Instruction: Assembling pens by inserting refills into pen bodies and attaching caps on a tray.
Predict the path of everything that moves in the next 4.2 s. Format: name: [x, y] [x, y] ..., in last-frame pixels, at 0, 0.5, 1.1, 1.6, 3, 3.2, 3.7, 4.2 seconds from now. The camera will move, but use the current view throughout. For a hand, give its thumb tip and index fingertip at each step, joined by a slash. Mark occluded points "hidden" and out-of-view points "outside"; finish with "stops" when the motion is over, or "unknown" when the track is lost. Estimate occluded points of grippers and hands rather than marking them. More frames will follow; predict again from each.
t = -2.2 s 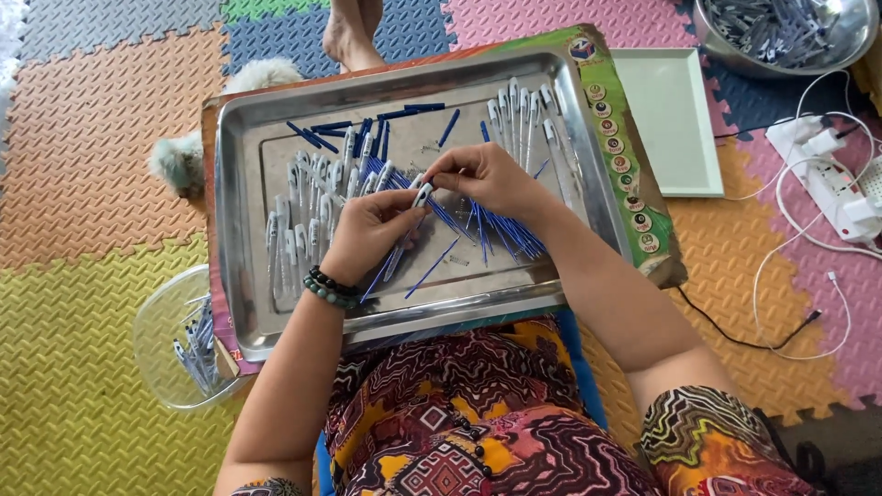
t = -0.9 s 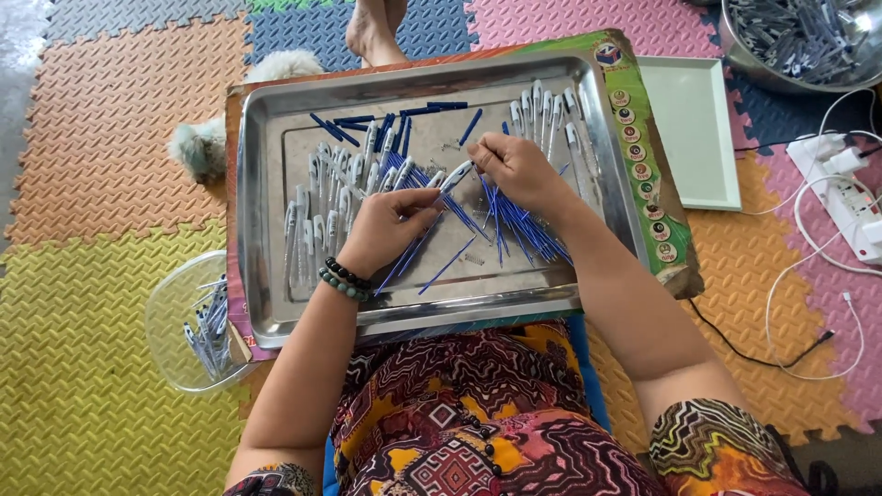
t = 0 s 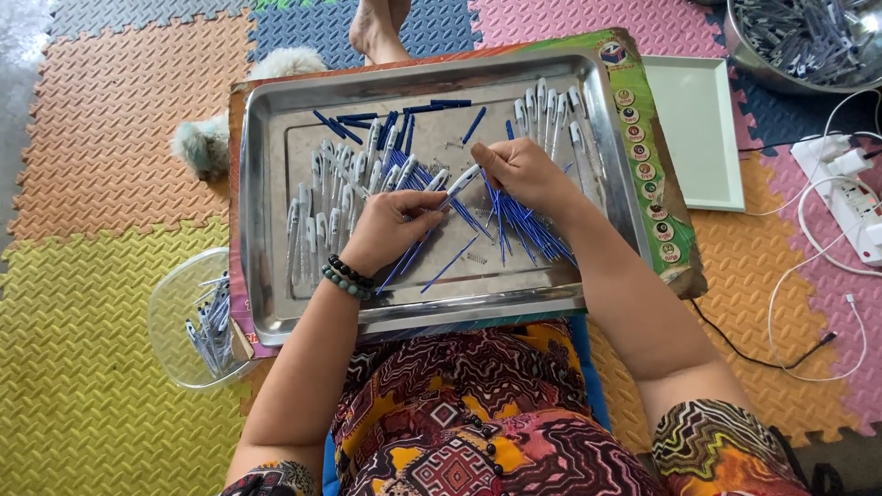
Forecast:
white and clear pen body: [453, 189] [451, 187] [451, 187] [215, 257] hidden hidden hidden hidden
left hand: [436, 220]/[442, 193] [434, 216]/[441, 192] [435, 217]/[441, 193] [218, 291]/[209, 276] [432, 210]/[437, 192] [433, 210]/[437, 193] [433, 207]/[435, 186] [431, 204]/[433, 184]
right hand: [474, 142]/[494, 192] [474, 151]/[482, 175] [475, 148]/[481, 177] [518, 141]/[516, 139] [473, 155]/[470, 150] [468, 161]/[464, 153] [480, 174]/[495, 174] [475, 175]/[486, 175]

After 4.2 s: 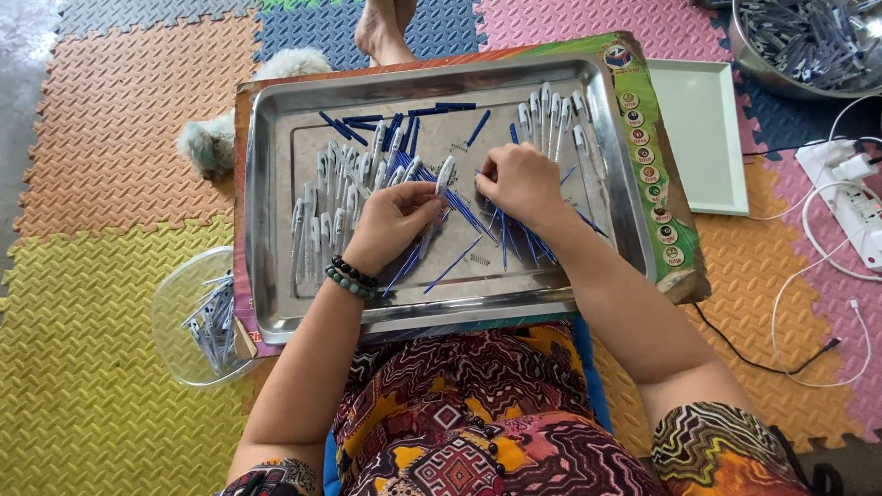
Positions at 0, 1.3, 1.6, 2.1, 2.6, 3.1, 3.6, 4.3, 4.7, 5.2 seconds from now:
short dark blue pen plunger: [514, 134] [514, 134] [502, 143] [477, 138] [467, 147] [464, 147] [470, 153] [478, 149] [474, 140] [471, 165]
thin blue ink refill: [485, 201] [469, 167] hidden hidden hidden hidden hidden hidden hidden hidden
left hand: [437, 207]/[438, 187] [447, 220]/[452, 201] [449, 212]/[451, 189] [436, 198]/[436, 177] [447, 211]/[450, 190] stops
right hand: [480, 178]/[491, 179] [510, 125]/[511, 124] [508, 153]/[514, 146] [471, 149]/[473, 137] [461, 159]/[465, 144] [460, 156]/[458, 144] [469, 153]/[467, 138] [482, 135]/[492, 122] [481, 143]/[480, 133] [474, 164]/[476, 161]

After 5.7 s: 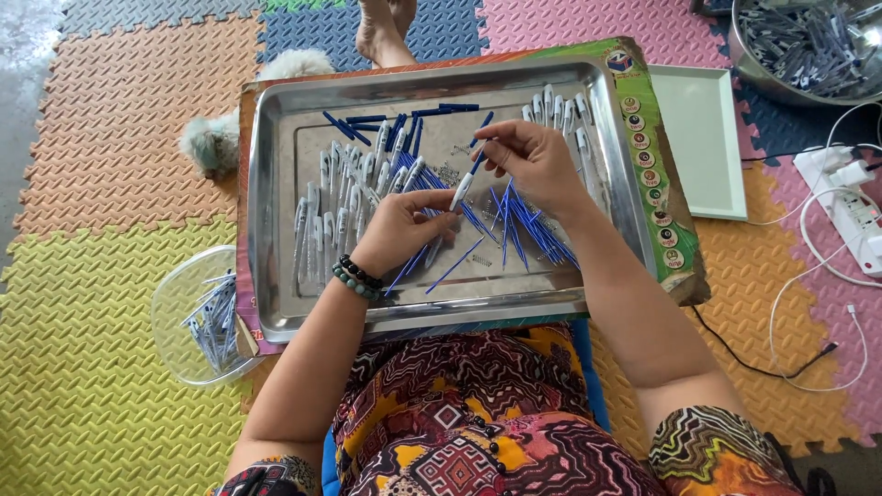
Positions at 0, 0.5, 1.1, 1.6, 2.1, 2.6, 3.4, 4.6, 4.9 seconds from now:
white and clear pen body: [458, 200] [457, 199] [456, 201] [458, 204] [443, 195] [222, 286] hidden hidden hidden
white and clear pen body: hidden hidden hidden hidden hidden [408, 221] [408, 221] [403, 238] [420, 250]
left hand: [453, 223]/[459, 195] [451, 221]/[456, 193] [448, 221]/[455, 196] [450, 224]/[455, 200] [432, 218]/[435, 190] [227, 296]/[220, 291] [406, 260]/[409, 253] [396, 269]/[398, 239] [416, 283]/[418, 254]
right hand: [485, 145]/[481, 137] [475, 158]/[474, 154] [471, 173]/[471, 171] [471, 172]/[473, 180] [479, 166]/[473, 158] [544, 155]/[537, 137] [578, 237]/[575, 238] [541, 220]/[542, 216] [518, 194]/[511, 196]

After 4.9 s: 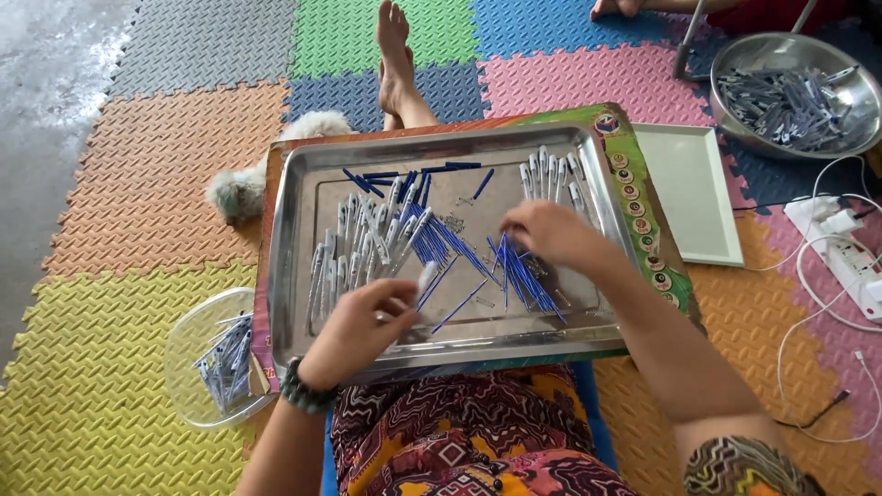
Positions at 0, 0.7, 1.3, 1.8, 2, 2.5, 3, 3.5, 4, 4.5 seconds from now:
white and clear pen body: [420, 287] [442, 238] [459, 251] [461, 252] [457, 250] [444, 242] [462, 258] [463, 258] [456, 250] [485, 296]
thin blue ink refill: hidden hidden hidden hidden hidden [494, 249] [503, 200] [497, 208] hidden hidden
left hand: [417, 318]/[419, 290] [450, 260]/[441, 246] [461, 272]/[459, 242] [462, 277]/[461, 244] [457, 270]/[457, 241] [448, 255]/[446, 234] [463, 275]/[462, 252] [462, 277]/[465, 253] [460, 269]/[459, 245] [477, 314]/[492, 294]
right hand: [513, 235]/[507, 236] [474, 247]/[466, 244] [481, 208]/[484, 202] [472, 220]/[474, 216] [469, 222]/[469, 225] [497, 240]/[512, 244] [537, 164]/[534, 168] [527, 169]/[525, 174] [477, 188]/[472, 180] [384, 198]/[377, 190]

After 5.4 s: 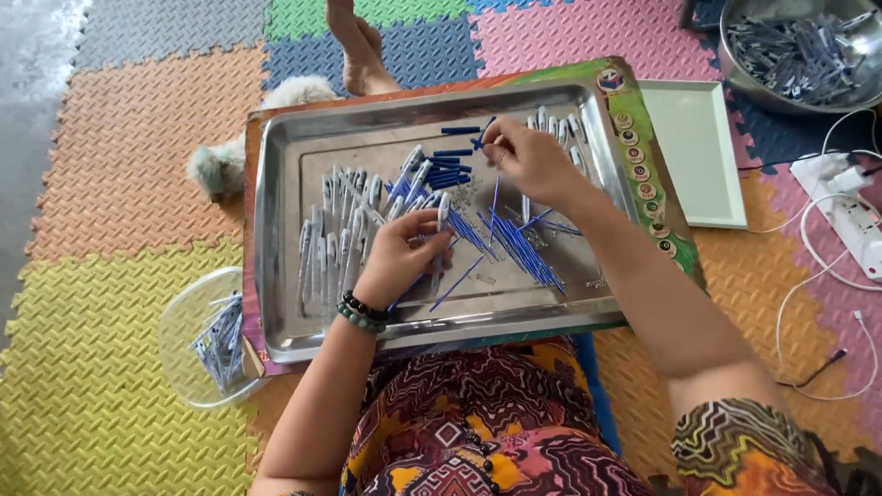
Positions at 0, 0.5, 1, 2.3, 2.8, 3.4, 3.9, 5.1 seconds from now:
white and clear pen body: [442, 220] [455, 229] [458, 230] [448, 210] [444, 207] [446, 207] [453, 214] [462, 219]
short dark blue pen plunger: [480, 145] [473, 189] [475, 185] [468, 176] [469, 174] [471, 178] [472, 181] [474, 185]
left hand: [446, 238]/[442, 216] [454, 247]/[454, 221] [458, 252]/[459, 225] [445, 226]/[444, 206] [439, 224]/[442, 204] [438, 224]/[444, 202] [451, 233]/[449, 211] [457, 252]/[457, 217]
right hand: [484, 151]/[485, 149] [472, 181]/[474, 181] [466, 188]/[474, 175] [476, 160]/[476, 158] [482, 161]/[477, 155] stops

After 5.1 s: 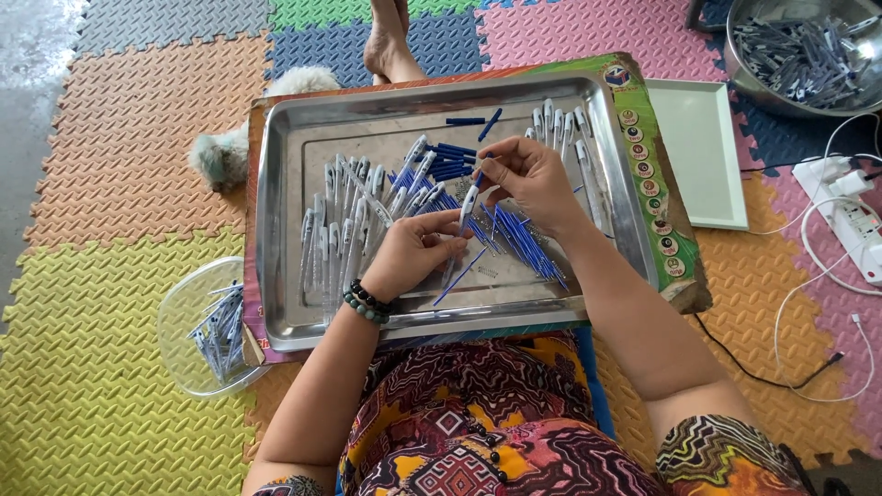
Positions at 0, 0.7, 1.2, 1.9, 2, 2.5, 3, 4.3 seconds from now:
right hand: [485, 160]/[483, 153] [483, 178]/[485, 147] [485, 173]/[482, 147] [482, 174]/[479, 150] [483, 171]/[481, 149] [489, 165]/[489, 154] [489, 169]/[490, 159] [486, 158]/[487, 148]

